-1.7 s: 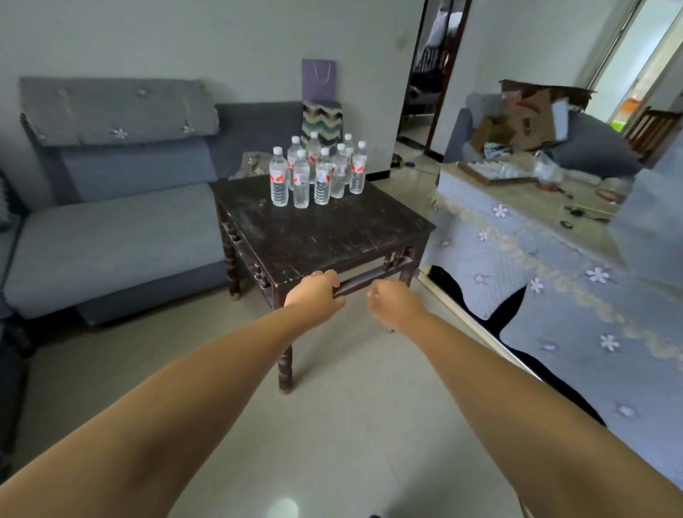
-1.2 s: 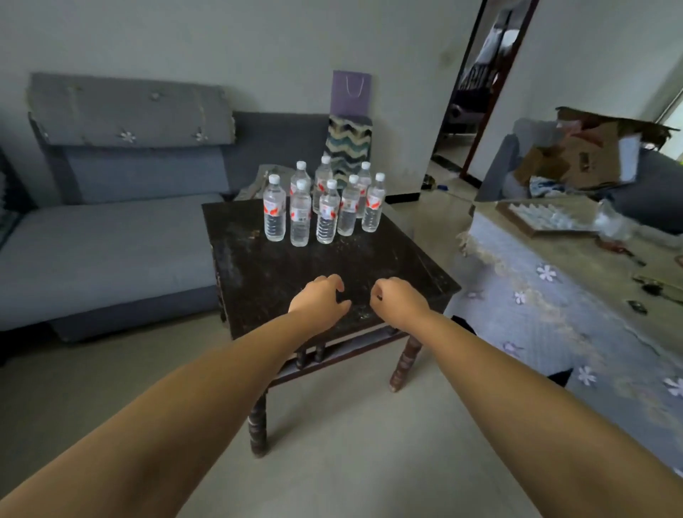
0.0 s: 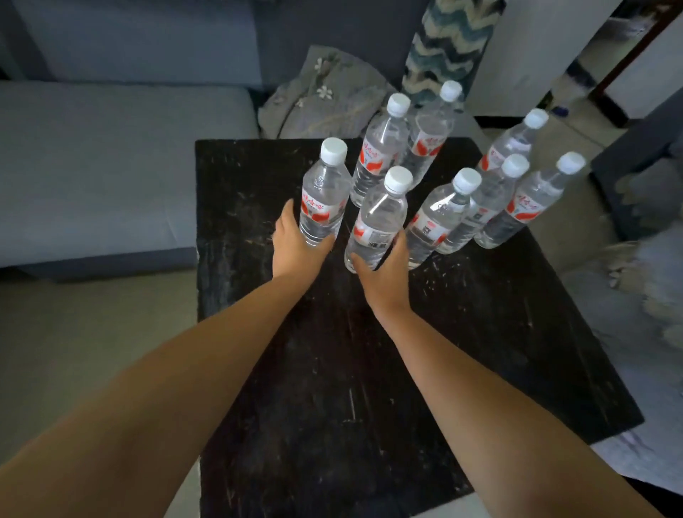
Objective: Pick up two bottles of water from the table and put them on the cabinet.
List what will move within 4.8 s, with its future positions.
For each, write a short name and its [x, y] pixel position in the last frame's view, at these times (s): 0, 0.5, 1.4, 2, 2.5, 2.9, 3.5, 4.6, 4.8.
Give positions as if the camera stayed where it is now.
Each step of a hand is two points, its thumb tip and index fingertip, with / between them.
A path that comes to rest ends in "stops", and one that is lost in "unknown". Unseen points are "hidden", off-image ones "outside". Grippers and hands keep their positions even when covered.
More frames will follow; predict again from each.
clear water bottle with red label: [323, 194] [325, 203] outside hidden hidden hidden hidden hidden hidden
clear water bottle with red label: [378, 221] [374, 225] outside hidden hidden hidden hidden hidden hidden
left hand: [335, 236]/[291, 202] [350, 226]/[317, 201] outside unknown
right hand: [350, 255]/[393, 226] [346, 248]/[378, 228] outside unknown

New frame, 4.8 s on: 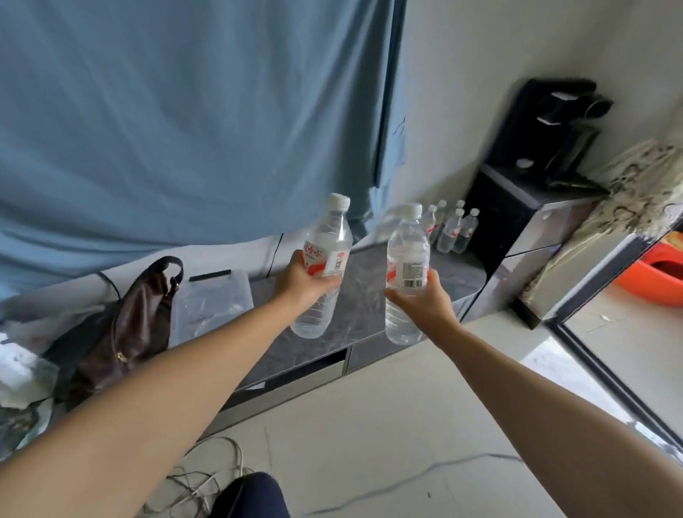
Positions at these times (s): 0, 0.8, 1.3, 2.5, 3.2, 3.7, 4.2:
clear water bottle with red label: [322, 266] [435, 224] [442, 227] [433, 230] [433, 230] hidden hidden
clear water bottle with red label: [407, 273] [481, 227] [473, 227] [449, 224] [449, 224] hidden hidden
left hand: [344, 274]/[320, 258] [449, 228]/[435, 222] [453, 232]/[440, 228] [434, 246]/[420, 240] [374, 219]/[361, 209] [252, 380]/[220, 370] outside
right hand: [383, 289]/[410, 273] [464, 233]/[483, 226] [462, 231]/[474, 226] [440, 247]/[448, 245] [373, 225]/[370, 228] [246, 376]/[236, 384] outside

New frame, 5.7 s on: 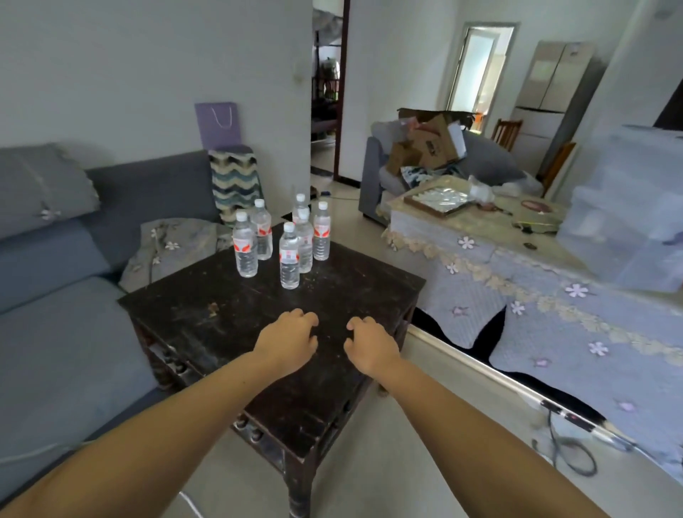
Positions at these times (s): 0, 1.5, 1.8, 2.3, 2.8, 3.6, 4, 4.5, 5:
clear water bottle with red label: [245, 245] [245, 245] [273, 264] [344, 284] [459, 323] outside hidden hidden hidden
clear water bottle with red label: [289, 256] [294, 257] [307, 270] [390, 286] [532, 349] hidden hidden hidden hidden
left hand: [315, 334]/[316, 319] [258, 248]/[238, 247] [284, 265]/[269, 265] [357, 281]/[342, 272] [481, 327]/[462, 308] unknown
right hand: [347, 336]/[350, 326] [282, 270]/[295, 255] [295, 280]/[312, 269] [373, 295]/[393, 286] [502, 349]/[536, 354] unknown

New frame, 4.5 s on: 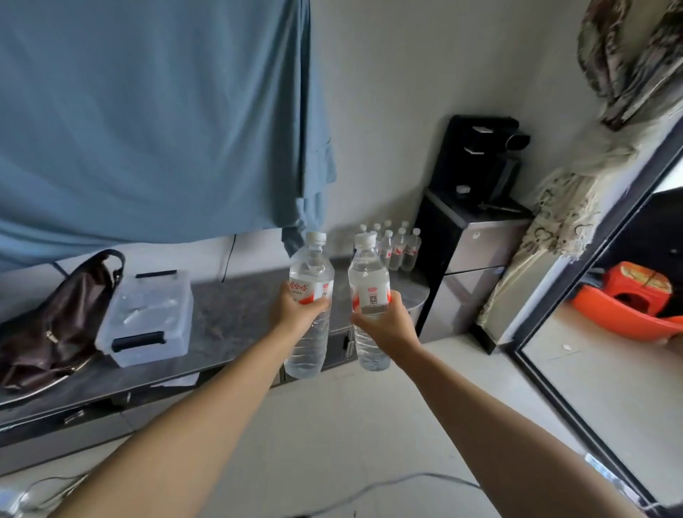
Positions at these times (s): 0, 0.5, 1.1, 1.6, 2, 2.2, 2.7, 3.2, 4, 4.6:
clear water bottle with red label: [308, 305] [368, 243] [410, 233] [405, 253] [403, 259] [404, 256] [410, 245] [410, 245] hidden hidden
clear water bottle with red label: [369, 301] [415, 237] [431, 231] [421, 254] [419, 261] [419, 257] [422, 237] [425, 205] hidden hidden
left hand: [331, 299]/[311, 289] [384, 240]/[367, 234] [420, 232]/[409, 229] [413, 255]/[403, 252] [410, 262]/[401, 257] [411, 261]/[395, 252] [405, 221]/[394, 214] [320, 213]/[311, 207] outside unknown
right hand: [351, 314]/[371, 300] [397, 249]/[415, 242] [422, 240]/[430, 234] [412, 258]/[419, 257] [409, 263]/[417, 263] [409, 261]/[420, 259] [416, 224]/[426, 214] [320, 205]/[312, 199] outside unknown

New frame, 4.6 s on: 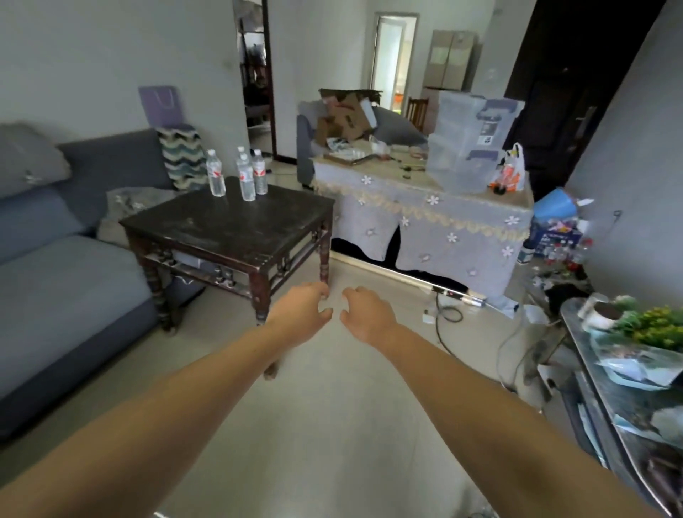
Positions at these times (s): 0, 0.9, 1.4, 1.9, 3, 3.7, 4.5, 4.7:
clear water bottle with red label: [216, 173] [216, 173] [216, 173] [216, 173] [214, 173] [235, 188] [260, 171] [270, 178]
clear water bottle with red label: [246, 177] [246, 177] [246, 177] [246, 177] [248, 179] [264, 186] [287, 175] [295, 183]
left hand: [329, 306]/[327, 289] [260, 210]/[256, 203] [236, 185]/[232, 181] [236, 180]/[229, 178] [223, 180]/[209, 178] [244, 191]/[234, 194] [269, 175]/[262, 171] [280, 182]/[274, 178]
right hand: [346, 306]/[345, 296] [277, 214]/[277, 210] [252, 185]/[254, 182] [254, 176]/[255, 175] [241, 189]/[251, 182] [257, 193]/[265, 193] [280, 181]/[290, 179] [285, 188]/[299, 188]

